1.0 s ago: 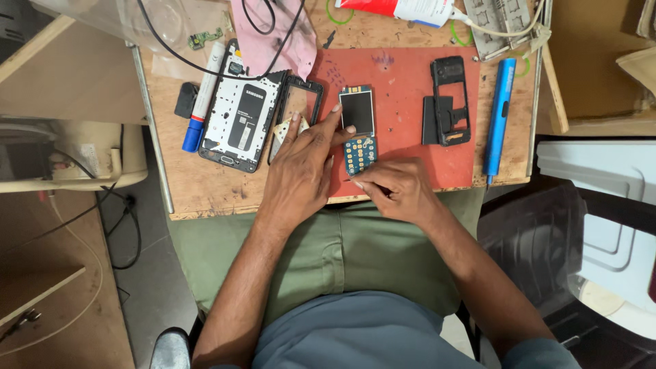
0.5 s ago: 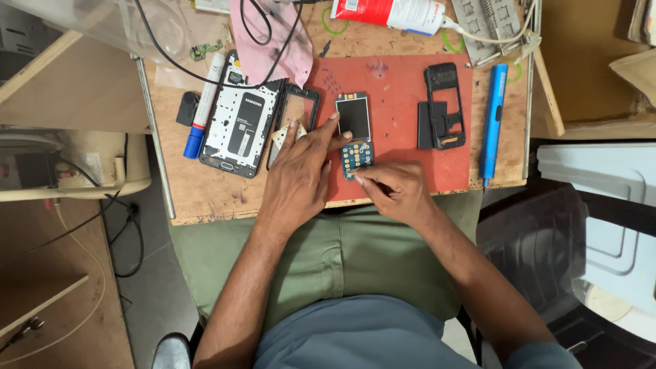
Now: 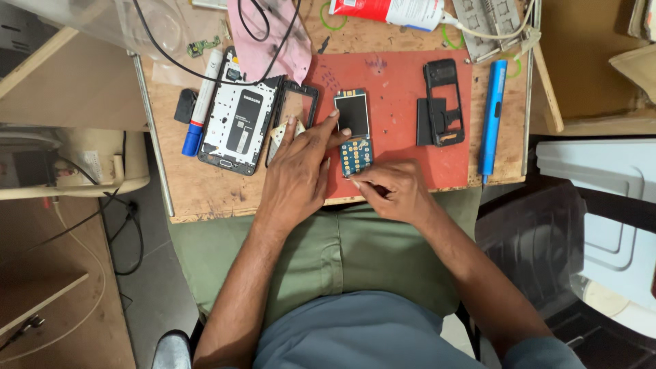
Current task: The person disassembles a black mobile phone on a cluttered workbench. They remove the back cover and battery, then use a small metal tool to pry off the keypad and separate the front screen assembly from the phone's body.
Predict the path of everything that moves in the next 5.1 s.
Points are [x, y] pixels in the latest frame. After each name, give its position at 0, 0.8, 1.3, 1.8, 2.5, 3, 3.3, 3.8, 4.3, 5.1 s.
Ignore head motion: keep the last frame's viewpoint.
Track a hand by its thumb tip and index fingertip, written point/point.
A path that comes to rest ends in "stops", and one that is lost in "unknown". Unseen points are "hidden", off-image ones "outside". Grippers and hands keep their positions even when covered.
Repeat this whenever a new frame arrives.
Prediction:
small thin metal tool: [351, 178] [353, 174] [353, 180] [360, 174] [351, 182] [357, 176] [358, 170] [364, 166] [376, 158] [362, 172]
left hand: [324, 164]/[334, 111] [323, 163]/[335, 113] [323, 163]/[336, 114] [325, 164]/[340, 121] [341, 173]/[350, 133] [330, 173]/[345, 145] [33, 55]/[22, 32] [140, 65]/[139, 66] [99, 109]/[78, 92] [356, 196]/[357, 139]
right hand: [359, 178]/[356, 174] [361, 180]/[359, 175] [360, 183]/[362, 181] [362, 183]/[363, 181] [363, 186]/[363, 183] [361, 183]/[362, 178] [366, 177]/[365, 172] [371, 170]/[370, 166] [384, 160]/[382, 151] [371, 175]/[367, 172]

